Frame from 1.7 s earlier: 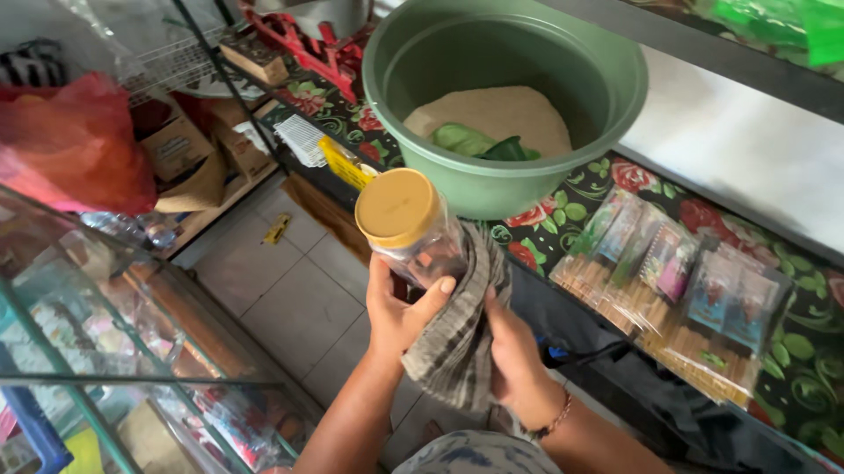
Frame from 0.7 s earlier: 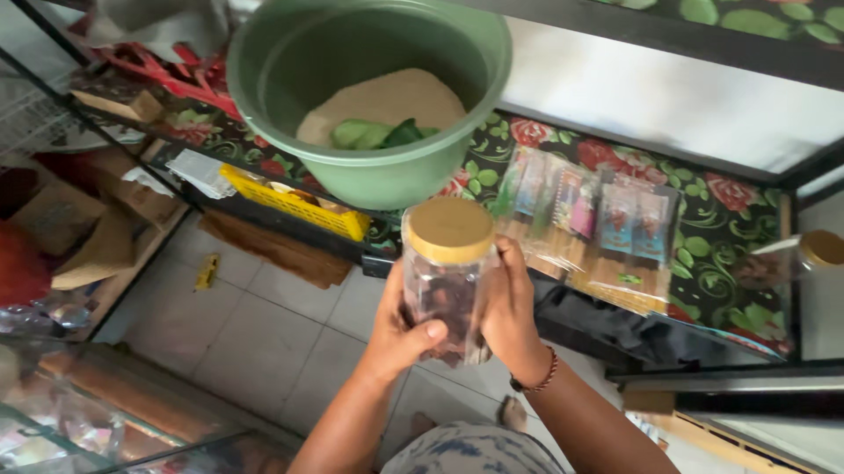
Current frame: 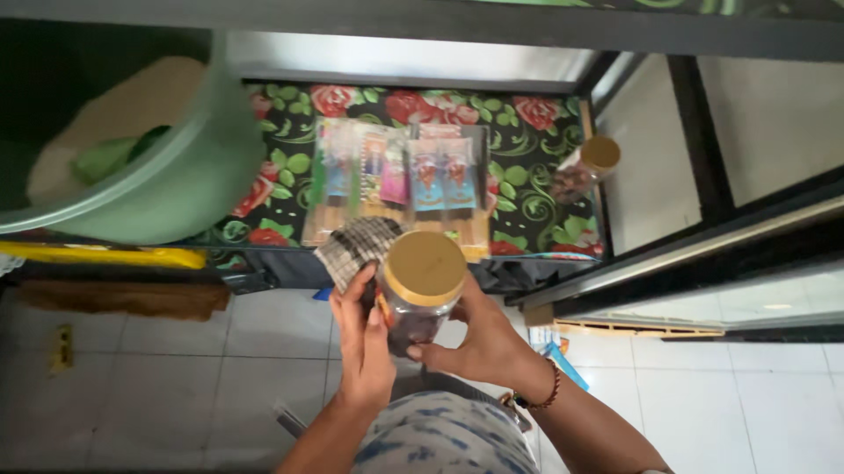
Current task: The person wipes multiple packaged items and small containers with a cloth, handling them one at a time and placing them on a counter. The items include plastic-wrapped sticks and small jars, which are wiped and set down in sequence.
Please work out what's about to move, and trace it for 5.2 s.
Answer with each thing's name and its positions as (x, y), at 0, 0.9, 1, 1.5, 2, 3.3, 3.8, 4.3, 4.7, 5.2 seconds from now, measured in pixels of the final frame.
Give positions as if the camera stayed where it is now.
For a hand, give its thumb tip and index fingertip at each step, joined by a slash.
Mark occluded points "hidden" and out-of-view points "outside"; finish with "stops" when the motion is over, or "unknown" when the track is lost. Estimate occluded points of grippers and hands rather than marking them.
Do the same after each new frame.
clear plastic jar with tan lid: (421, 295) (603, 200) (604, 194) (619, 178) (613, 175) hidden hidden hidden hidden hidden
checkered cloth: (356, 253) (458, 249) (459, 248) (452, 260) (444, 266) (382, 348) outside outside outside outside
left hand: (374, 311)/(367, 271) (450, 256)/(436, 228) (450, 255)/(439, 227) (443, 264)/(433, 237) (435, 272)/(424, 244) (372, 369)/(313, 353) outside outside unknown
right hand: (413, 354)/(431, 262) (585, 219)/(620, 189) (586, 216)/(617, 186) (587, 197)/(646, 175) (583, 191)/(637, 176) (423, 326)/(402, 298) outside outside outside outside

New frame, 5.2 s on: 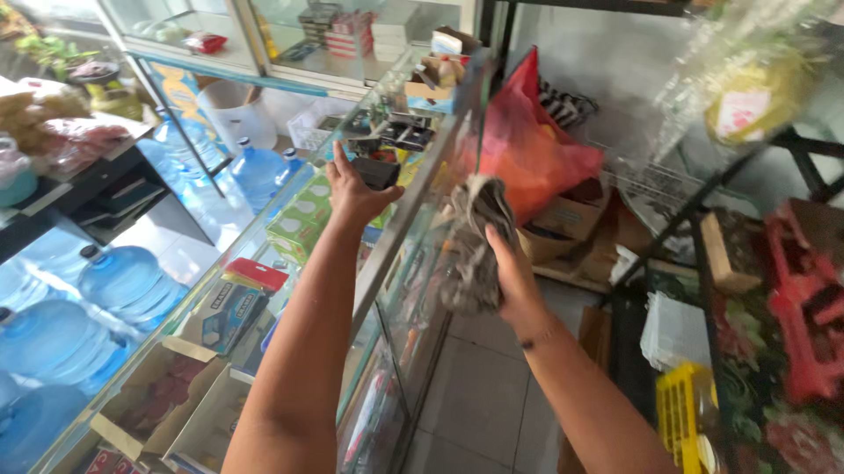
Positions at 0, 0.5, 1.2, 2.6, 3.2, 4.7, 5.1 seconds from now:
checkered cloth: (475, 244) (482, 185) (493, 271) (603, 315) (570, 327) (554, 323) (547, 354)
small black box with red and green label: (376, 174) (453, 181) hidden (547, 305) (541, 328) hidden (562, 303)
left hand: (402, 190)/(327, 138) (461, 220)/(444, 133) (486, 254)/(493, 222) (554, 318)/(548, 255) (570, 359)/(523, 241) (534, 300)/(577, 283) (527, 298)/(567, 277)
right hand: (489, 229)/(475, 223) (494, 173)/(463, 176) (488, 309)/(516, 259) (632, 322)/(638, 280) (608, 333)/(578, 299) (565, 357)/(563, 318) (550, 387)/(549, 353)

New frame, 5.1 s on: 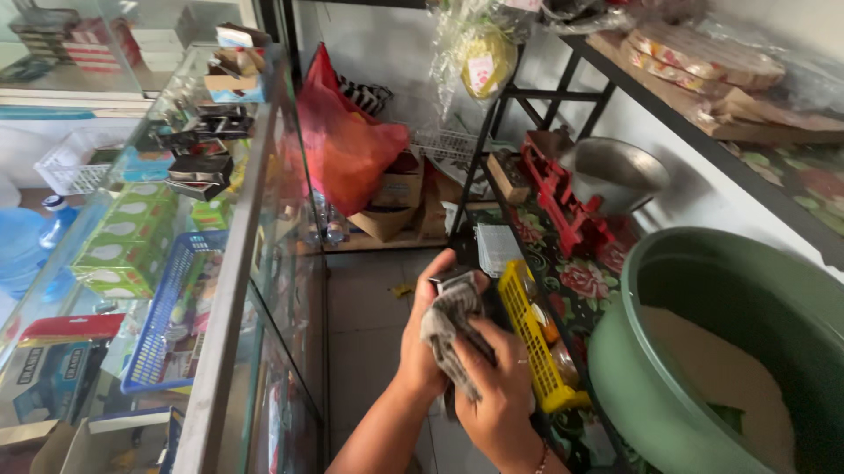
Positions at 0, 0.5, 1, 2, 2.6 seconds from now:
checkered cloth: (455, 336) (491, 358) (556, 400) outside outside
small black box with red and green label: (455, 286) (462, 317) (525, 356) hidden outside
left hand: (424, 291)/(451, 261) (426, 301)/(467, 291) (495, 332)/(552, 346) (630, 429)/(664, 447) (607, 448)/(637, 473)
right hand: (465, 364)/(457, 335) (499, 398)/(491, 355) (562, 441)/(554, 411) outside outside

